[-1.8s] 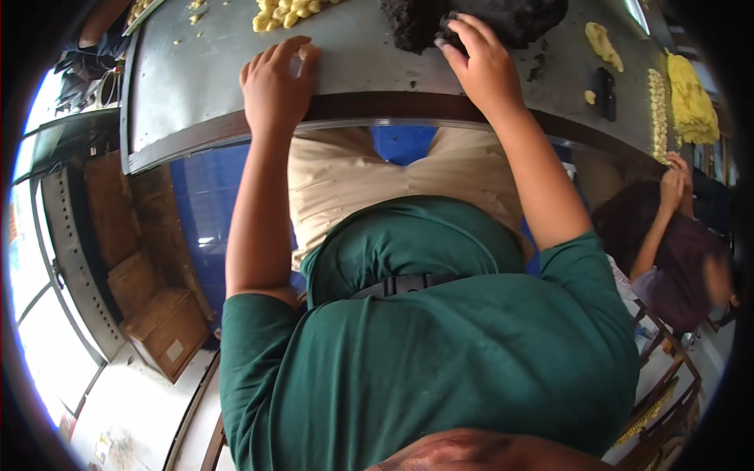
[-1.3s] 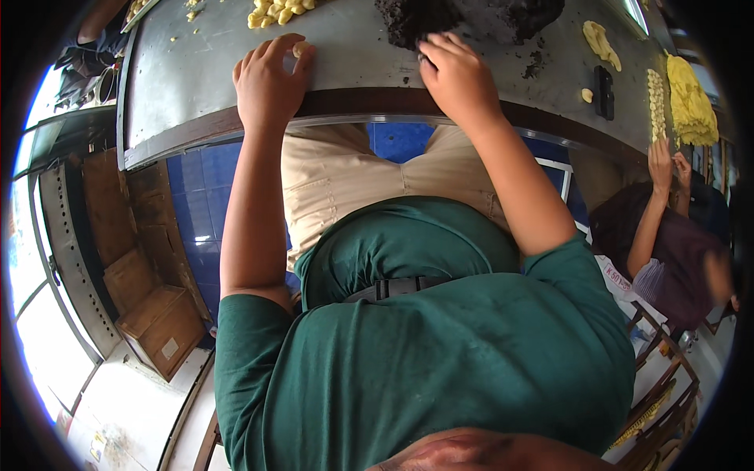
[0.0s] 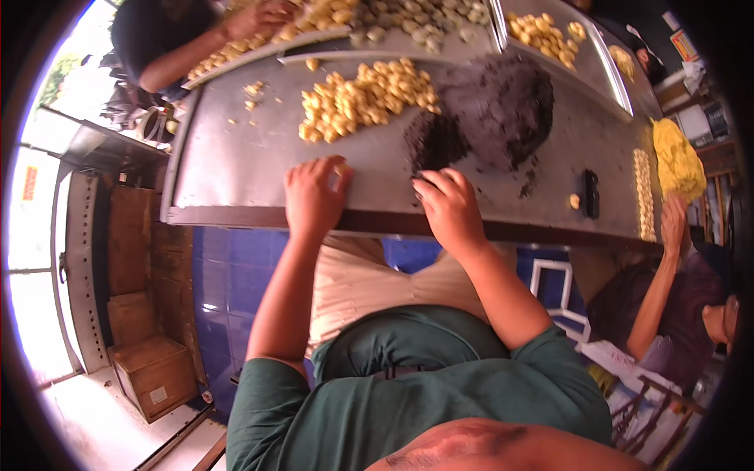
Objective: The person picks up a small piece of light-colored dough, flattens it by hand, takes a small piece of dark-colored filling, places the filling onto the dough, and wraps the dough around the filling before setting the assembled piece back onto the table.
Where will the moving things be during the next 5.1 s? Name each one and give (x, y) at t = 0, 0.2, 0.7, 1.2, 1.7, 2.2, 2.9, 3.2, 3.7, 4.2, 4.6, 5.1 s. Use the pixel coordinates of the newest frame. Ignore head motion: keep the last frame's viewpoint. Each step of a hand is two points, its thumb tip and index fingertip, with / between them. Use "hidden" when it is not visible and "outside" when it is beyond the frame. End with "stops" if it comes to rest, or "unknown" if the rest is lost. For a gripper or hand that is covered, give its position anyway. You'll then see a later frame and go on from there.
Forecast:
small light dough piece: (338, 170) (331, 172) hidden hidden hidden hidden hidden (331, 180) (330, 176) (329, 172) (415, 189) (385, 214)
small dark filling piece: (419, 180) (414, 178) (409, 186) hidden hidden hidden (465, 163) (477, 170) (462, 170) (460, 168) (423, 188) (396, 214)
left hand: (348, 173)/(340, 162) (340, 175)/(333, 165) (340, 172)/(335, 162) (339, 167)/(333, 155) (335, 172)/(323, 158) (341, 170)/(335, 162) (329, 185)/(325, 182) (359, 106)/(349, 109) (353, 119)/(346, 121) (323, 163)/(313, 155) (383, 181)/(402, 172) (409, 227)/(402, 201)
right hand: (426, 199)/(418, 184) (415, 193)/(410, 180) (402, 202)/(403, 184) (439, 191)/(434, 179) (430, 177)/(427, 168) (435, 183)/(429, 165) (460, 175)/(461, 154) (479, 176)/(474, 166) (457, 176)/(467, 156) (459, 181)/(462, 164) (423, 204)/(429, 189) (407, 232)/(399, 220)

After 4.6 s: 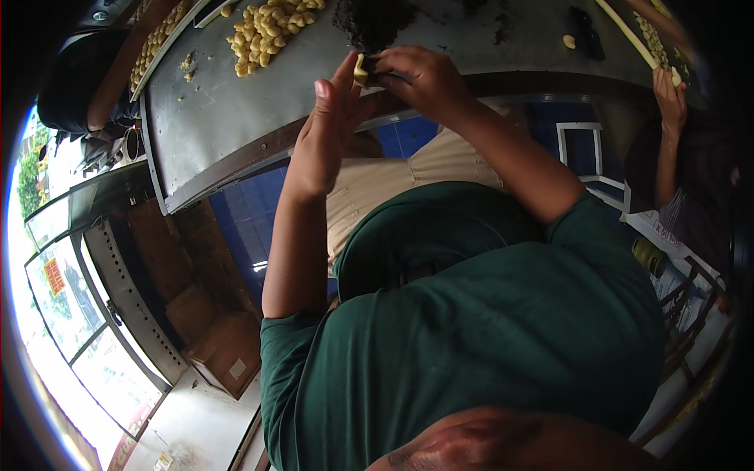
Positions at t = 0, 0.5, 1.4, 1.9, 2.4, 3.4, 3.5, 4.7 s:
small light dough piece: (359, 71) (344, 108) (351, 102) (350, 105) hidden hidden hidden hidden
small dark filling piece: (375, 67) (354, 104) (357, 100) (350, 104) hidden hidden hidden hidden
left hand: (313, 77)/(344, 60) (377, 113)/(360, 89) (375, 108)/(355, 82) (385, 101)/(373, 88) (339, 59)/(309, 22) (301, 87)/(287, 55) (304, 76)/(294, 53) (257, 82)/(238, 82)
right hand: (383, 83)/(381, 65) (373, 118)/(357, 109) (366, 104)/(354, 89) (374, 84)/(352, 61) (366, 70)/(353, 59) (371, 56)/(373, 30) (373, 57)/(376, 34) (366, 19)/(365, 5)

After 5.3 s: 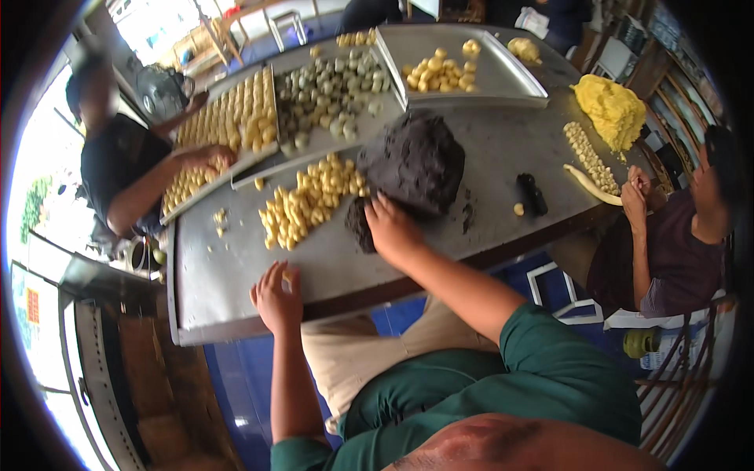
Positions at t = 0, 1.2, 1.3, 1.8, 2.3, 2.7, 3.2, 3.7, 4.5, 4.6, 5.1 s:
small dark filling piece: hidden (400, 237) (411, 232) (390, 248) (407, 243) (421, 240) (417, 232) (383, 252) (429, 247) (436, 241) (407, 234)
left hand: (291, 273)/(280, 267) (296, 270)/(284, 265) (298, 269)/(287, 265) (294, 265)/(283, 259) (293, 263)/(281, 257) (295, 264)/(281, 260) (295, 265)/(281, 258) (295, 265)/(283, 258) (295, 265)/(286, 256) (298, 265)/(289, 256) (290, 253)/(287, 254)
right hand: (371, 220)/(368, 204) (399, 235)/(393, 222) (413, 244)/(408, 232) (394, 251)/(388, 234) (383, 231)/(378, 220) (415, 246)/(415, 233) (415, 247)/(411, 233) (386, 255)/(380, 242) (424, 251)/(418, 232) (428, 242)/(422, 221) (406, 242)/(406, 218)

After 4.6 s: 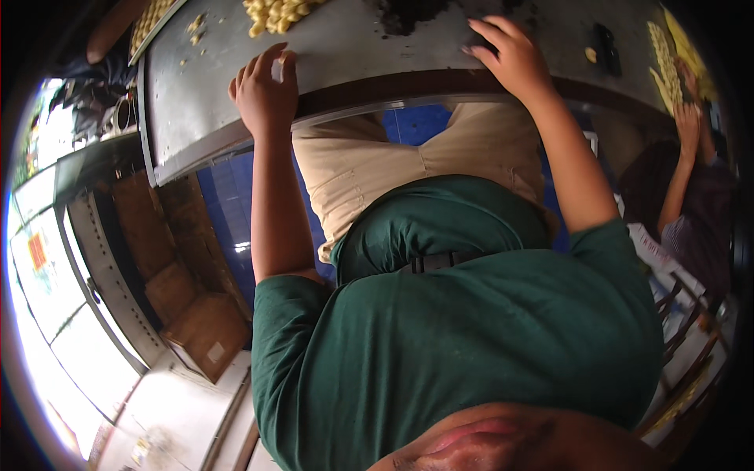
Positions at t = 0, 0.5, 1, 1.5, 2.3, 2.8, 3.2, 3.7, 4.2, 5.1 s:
small light dough piece: (284, 55) (289, 71) (289, 71) (280, 71) (360, 89) (363, 80) hidden hidden hidden hidden
small dark filling piece: (481, 45) (443, 28) (448, 29) (437, 22) (372, 85) (372, 77) (376, 81) (383, 74) hidden hidden
left hand: (293, 55)/(281, 46) (282, 42)/(278, 45) (271, 9)/(272, 19) (268, 68)/(256, 69) (381, 96)/(376, 78) (394, 91)/(376, 63) (383, 95)/(373, 72) (404, 78)/(397, 62) (367, 29)/(321, 2) (321, 27)/(315, 17)
right hand: (469, 43)/(467, 18) (442, 36)/(445, 10) (443, 44)/(444, 15) (437, 36)/(435, 15) (393, 111)/(384, 100) (387, 94)/(373, 86) (386, 99)/(379, 90) (411, 42)/(401, 5) (396, 53)/(394, 40) (413, 18)/(420, 2)

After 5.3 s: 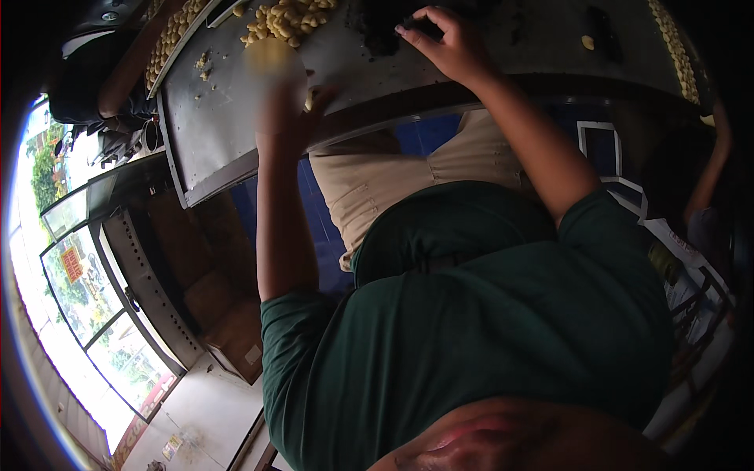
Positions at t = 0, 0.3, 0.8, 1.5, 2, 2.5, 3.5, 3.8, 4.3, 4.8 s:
small light dough piece: (309, 102) (298, 101) (282, 100) (264, 98) (252, 105) (249, 104) (248, 98) (243, 102) stops
small dark filling piece: (422, 28) (442, 23) hidden hidden hidden (390, 38) (398, 51) (401, 55) (394, 57) (386, 59)
left hand: (324, 91)/(306, 75) (258, 51)/(240, 38) (262, 82)/(253, 74) (270, 82)/(254, 73) (257, 95)/(249, 96) (254, 98)/(239, 102) (261, 93)/(245, 93) (255, 95)/(239, 98) stops
right hand: (404, 29)/(415, 22) (422, 25)/(437, 26) (315, 103)/(298, 106) (393, 75)/(395, 67) (402, 46)/(396, 38) (405, 47)/(393, 35) (449, 62)/(424, 57) (410, 57)/(399, 41) (463, 57)/(456, 33) (396, 49)/(366, 44)

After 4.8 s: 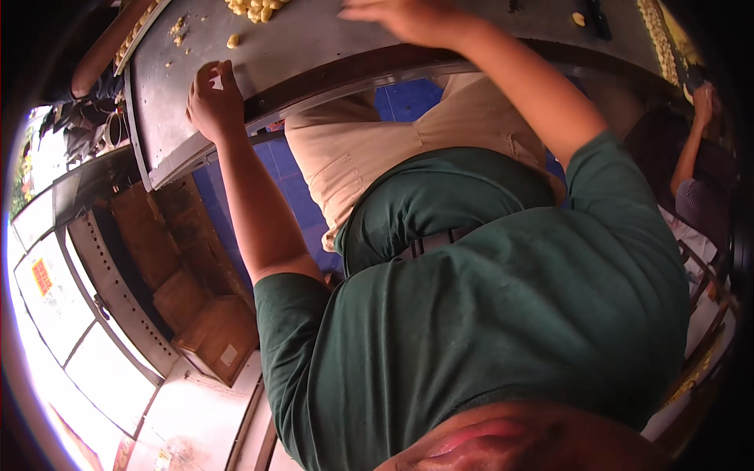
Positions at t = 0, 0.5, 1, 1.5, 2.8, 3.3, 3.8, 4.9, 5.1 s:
small light dough piece: (219, 69) (224, 67) (224, 66) (231, 67) hidden hidden hidden (356, 49) (359, 57)
small dark filling piece: (381, 21) (374, 21) (358, 44) hidden (424, 1) (418, 3) outside (375, 41) (366, 54)
left hand: (230, 60)/(220, 62) (235, 61)/(222, 62) (234, 59)/(221, 58) (247, 59)/(232, 59) outside outside/(287, 3) (260, 54)/(247, 55) (390, 67)/(361, 40) (397, 75)/(373, 44)
right hand: (391, 13)/(360, 6) (401, 39)/(374, 21) (388, 49)/(364, 48) (409, 12)/outside (422, 16)/outside (423, 11)/outside (419, 8)/outside (385, 62)/(368, 47) (386, 65)/(364, 56)

